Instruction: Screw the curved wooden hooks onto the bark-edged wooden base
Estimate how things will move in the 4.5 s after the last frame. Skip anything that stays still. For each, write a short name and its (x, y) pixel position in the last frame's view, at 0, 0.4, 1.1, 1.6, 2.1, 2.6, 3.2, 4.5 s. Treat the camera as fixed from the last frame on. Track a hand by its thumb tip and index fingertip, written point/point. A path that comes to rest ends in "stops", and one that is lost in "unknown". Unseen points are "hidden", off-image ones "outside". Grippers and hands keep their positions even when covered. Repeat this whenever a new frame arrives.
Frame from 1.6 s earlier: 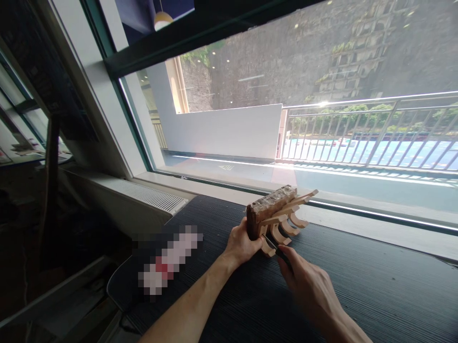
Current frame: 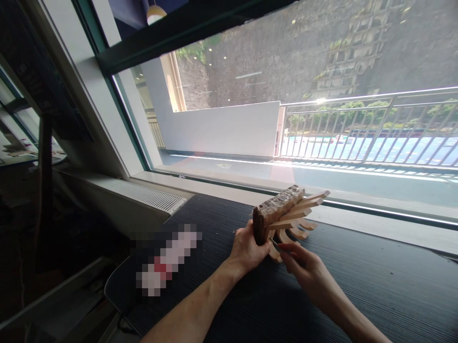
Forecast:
black-handled screwdriver: (286, 252) (286, 255) (294, 255) (297, 251) (299, 253) stops
left hand: (269, 241)/(263, 227) (270, 242)/(264, 227) (273, 244)/(267, 229) (273, 243)/(267, 229) (274, 245)/(267, 230) (273, 244)/(267, 229) (273, 244)/(267, 229) (276, 248)/(270, 229)
right hand: (283, 252)/(276, 249) (285, 257)/(275, 244) (285, 252)/(280, 251) (289, 252)/(282, 239) (289, 249)/(291, 252) (286, 253)/(283, 256) (283, 254)/(280, 257) (283, 252)/(279, 254)

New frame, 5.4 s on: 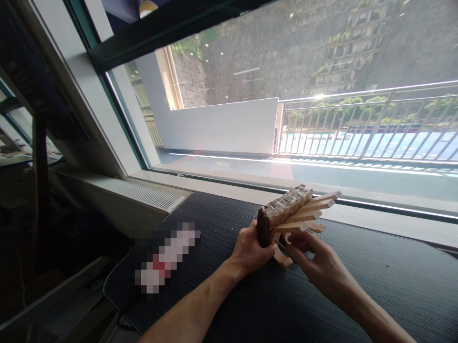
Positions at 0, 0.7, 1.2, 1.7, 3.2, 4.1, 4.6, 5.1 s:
bark-edged wooden rack with curved hooks: (288, 215) (288, 216) (288, 216) (276, 210) (281, 212) stops
black-handled screwdriver: (298, 246) (304, 249) (303, 251) (291, 252) (296, 254) stops
left hand: (275, 245)/(270, 227) (276, 245)/(270, 227) (274, 244)/(269, 226) (269, 234)/(264, 222) (271, 236)/(265, 224) (271, 237)/(265, 224) (273, 236)/(268, 224) (275, 237)/(270, 225)
right hand: (287, 243)/(287, 244) (295, 242)/(294, 258) (295, 252)/(288, 244) (292, 252)/(279, 243) (294, 253)/(281, 243) stops

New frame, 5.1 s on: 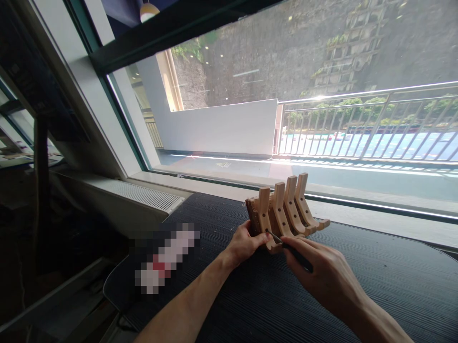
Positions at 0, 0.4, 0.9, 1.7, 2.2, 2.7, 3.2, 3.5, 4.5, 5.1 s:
black-handled screwdriver: (293, 252) (292, 252) (290, 251) (289, 252) (290, 248) (291, 247) (287, 252) stops
left hand: (272, 236)/(268, 225) (270, 237)/(267, 225) (268, 236)/(263, 224) (262, 234)/(257, 221) (263, 234)/(256, 221) (263, 234)/(256, 220) (261, 234)/(254, 220) (262, 235)/(254, 220) stops
right hand: (289, 250)/(280, 242) (289, 251)/(278, 242) (285, 248)/(278, 241) (284, 250)/(279, 243) (286, 242)/(282, 242) (286, 242)/(284, 246) (282, 250)/(280, 246) (283, 251)/(278, 241) (278, 247)/(275, 248) (276, 247)/(271, 244)

